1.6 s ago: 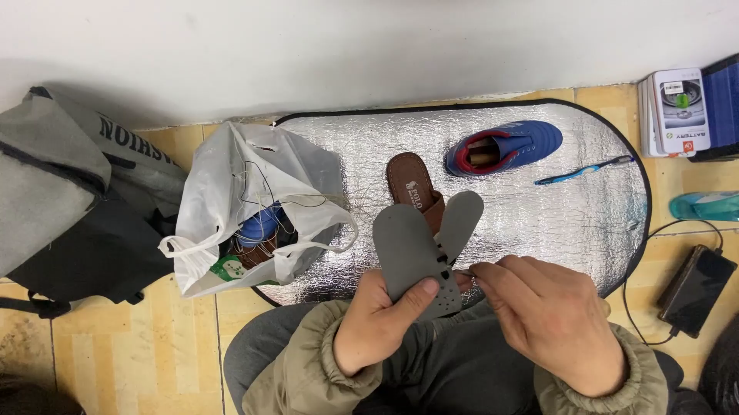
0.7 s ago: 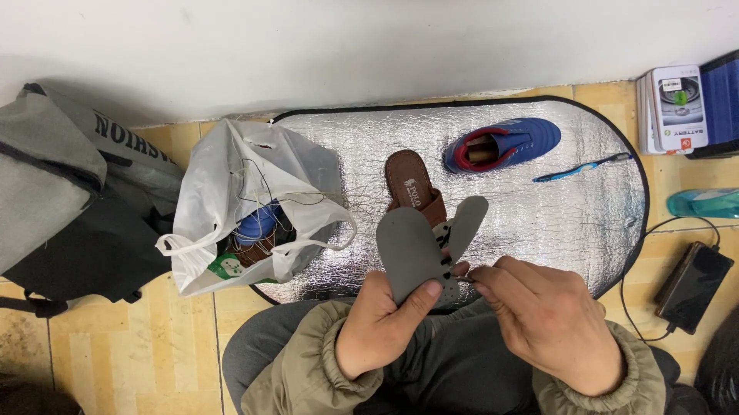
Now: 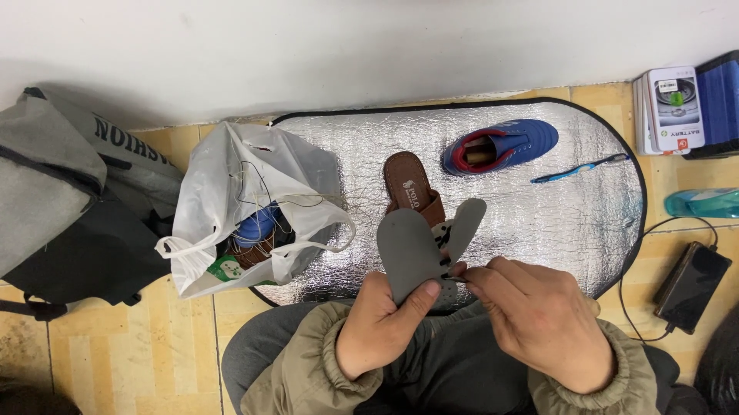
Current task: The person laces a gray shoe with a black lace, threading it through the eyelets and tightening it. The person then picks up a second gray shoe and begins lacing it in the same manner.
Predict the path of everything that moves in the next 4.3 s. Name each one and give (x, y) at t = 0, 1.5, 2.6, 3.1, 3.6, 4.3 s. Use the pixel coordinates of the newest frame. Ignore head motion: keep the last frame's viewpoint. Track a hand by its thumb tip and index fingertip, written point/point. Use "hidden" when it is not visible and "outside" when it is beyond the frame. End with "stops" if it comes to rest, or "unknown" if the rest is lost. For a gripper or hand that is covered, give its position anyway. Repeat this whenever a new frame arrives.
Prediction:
plain gray perforated insole: (415, 259) (420, 269) (422, 286) stops
gray insole with black stitching: (457, 235) (460, 240) (434, 242) (435, 240) (426, 240) (433, 243)
black lace: (446, 269) (446, 272) (452, 268) (452, 266) (450, 264) (464, 274)
awl with wooden handle: (464, 279) (532, 286) (521, 291) (484, 314) (485, 307) hidden
right hand: (474, 289)/(470, 280) (467, 301)/(447, 280) (474, 301)/(452, 285) (477, 308)/(451, 291) (488, 301)/(451, 287) (475, 283)/(469, 282)

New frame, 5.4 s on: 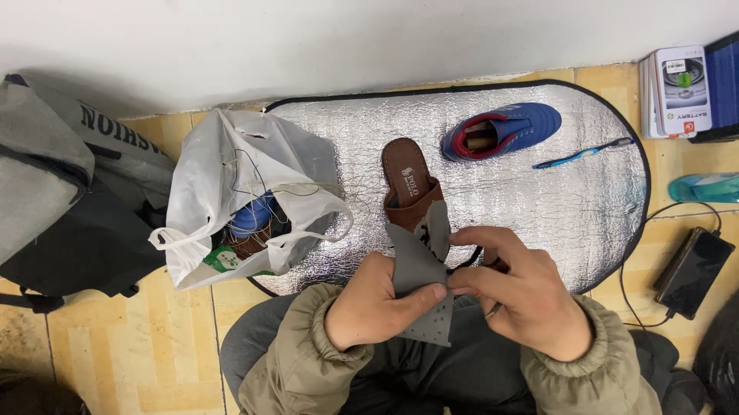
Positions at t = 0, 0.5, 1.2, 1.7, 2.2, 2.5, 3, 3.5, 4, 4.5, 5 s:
black lace: (466, 261) (468, 266) (457, 261) (460, 268) (468, 264) (452, 274) (458, 264) (461, 247) (454, 275) (472, 240) (476, 223)
awl with wooden handle: (494, 310) (515, 298) (497, 311) (523, 307) (534, 297) (497, 312) (497, 315) (497, 319) (509, 314) (521, 312) (515, 292)
right hand: (465, 285)/(457, 284) (489, 268)/(477, 266) (475, 278)/(461, 281) (498, 275)/(476, 270) (503, 263)/(489, 262) (468, 277)/(465, 279) (521, 276)/(502, 263) (469, 285)/(451, 280) (462, 287)/(456, 277) (472, 285)/(464, 261) (521, 244)/(517, 241)

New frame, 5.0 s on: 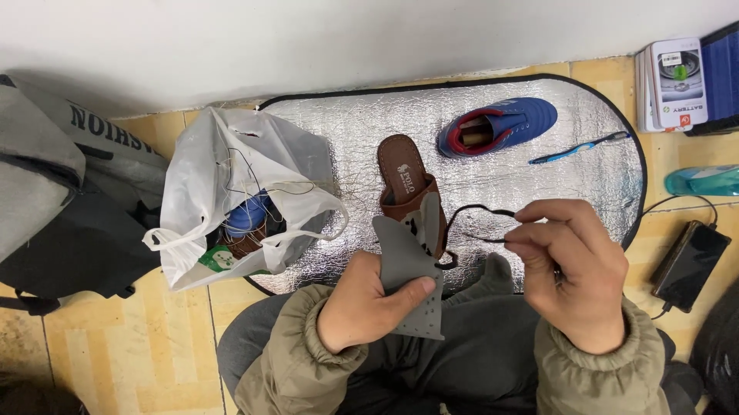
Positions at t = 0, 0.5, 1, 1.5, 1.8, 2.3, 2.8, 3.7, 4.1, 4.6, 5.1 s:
plain gray perforated insole: (409, 276) (436, 291) (423, 236) (424, 235) (418, 234) (395, 233) (397, 237) (392, 237) (392, 227) (384, 231) (382, 233)
gray insole with black stitching: (425, 227) (438, 217) hidden hidden hidden (432, 210) (433, 212) (432, 215) (434, 214) (421, 213) (416, 208)
black lace: (471, 219) (461, 202) (468, 199) (469, 199) (465, 205) (465, 216) (467, 211) (458, 221) (457, 219) (444, 221) (441, 227)
awl with wooden handle: (511, 288) (505, 269) (499, 252) (469, 274) (470, 276) (472, 282) (474, 287) (479, 299) (482, 304) (472, 296) hidden
left hand: (424, 287)/(421, 293) (381, 262)/(430, 269) (433, 271)/(424, 244) (450, 266)/(437, 231) (455, 273)/(441, 245) (419, 245)/(421, 234) (434, 251)/(429, 238) (421, 253)/(420, 246) (420, 250)/(419, 249) (413, 243)/(410, 236) (415, 241)/(414, 236)
right hand: (517, 240)/(513, 237) (456, 253)/(439, 246) (456, 239)/(442, 258) (449, 252)/(458, 271) (451, 254)/(462, 270) (454, 259)/(451, 247) (452, 250)/(454, 236) (444, 277)/(441, 265) (437, 277)/(439, 274) (427, 286)/(432, 277) (429, 285)/(434, 279)

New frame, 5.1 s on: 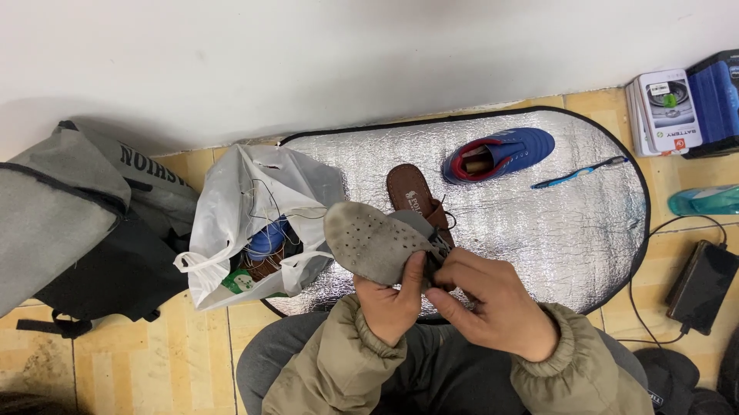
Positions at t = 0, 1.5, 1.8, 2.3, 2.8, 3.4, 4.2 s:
plain gray perforated insole: (388, 250) (386, 249) (386, 248) (388, 248) (387, 249) (402, 246) (444, 246)
gray insole with black stitching: (418, 227) (416, 226) (410, 222) (418, 226) (420, 228) (435, 233) (443, 325)
black lace: (441, 243) (439, 249) (437, 254) (437, 257) (441, 247) (454, 275) (460, 263)
left hand: (418, 257)/(417, 252) (422, 262)/(421, 256) (414, 252)/(413, 246) (419, 259)/(422, 255) (422, 263)/(422, 256) (403, 236)/(412, 233) (449, 288)/(424, 237)
right hand: (432, 296)/(436, 291) (438, 279)/(442, 277) (435, 302)/(444, 300) (438, 290)/(438, 277) (438, 281)/(438, 282) (483, 252)/(470, 255) (465, 255)/(453, 262)

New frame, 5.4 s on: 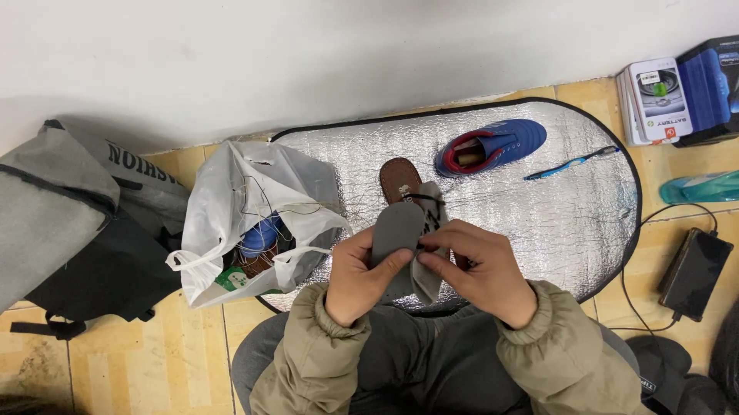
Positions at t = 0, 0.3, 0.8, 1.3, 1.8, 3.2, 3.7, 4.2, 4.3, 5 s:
gray insole with black stitching: (430, 242) (429, 245) (445, 272) (416, 260) (426, 263) (423, 249) (395, 243) (438, 243) (443, 252) (441, 258)
black lace: (427, 219) (432, 219) (427, 249) (442, 216) (438, 225) (422, 241) (419, 252) (418, 261) (415, 280) (416, 261)
awl with wooden handle: hidden hidden (471, 267) hidden hidden hidden (451, 295) hidden hidden hidden
left hand: (410, 252)/(406, 241) (411, 257)/(410, 254) (404, 242)/(405, 258) (410, 252)/(415, 259) (406, 250)/(413, 258) (402, 248)/(404, 263) (406, 262)/(413, 245) (411, 259)/(418, 242) (394, 247)/(397, 238) (405, 252)/(412, 238)
right hand: (423, 253)/(417, 242) (427, 250)/(424, 248) (438, 257)/(438, 261) (426, 252)/(424, 252) (419, 263)/(422, 253) (414, 276)/(421, 272) (423, 276)/(421, 271) (421, 274)/(422, 270) (427, 311)/(438, 313) (414, 285)/(420, 271)

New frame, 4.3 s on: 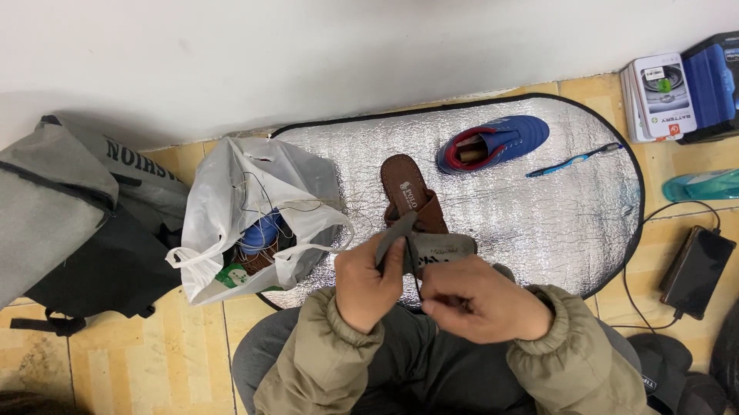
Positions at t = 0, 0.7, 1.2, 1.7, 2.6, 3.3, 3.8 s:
plain gray perforated insole: (397, 239) (403, 246) (396, 238) (374, 231) (358, 227) stops
gray insole with black stitching: (445, 250) (442, 256) (441, 261) (433, 257) (424, 246) (411, 281) (422, 281)
black lace: (417, 279) (418, 259) (417, 289) (476, 258) (529, 197) (447, 230) (445, 240)
left hand: (395, 246)/(399, 236) (406, 251)/(414, 236) (397, 242)/(401, 242) (368, 213)/(368, 215) (416, 232)/(417, 202) (413, 256)/(418, 248) (425, 252)/(418, 257)
right hand: (428, 310)/(439, 312) (415, 284)/(422, 269) (432, 337)/(456, 335) (503, 247)/(516, 266) (648, 173)/(636, 177) (421, 274)/(421, 268) (446, 252)/(441, 253)

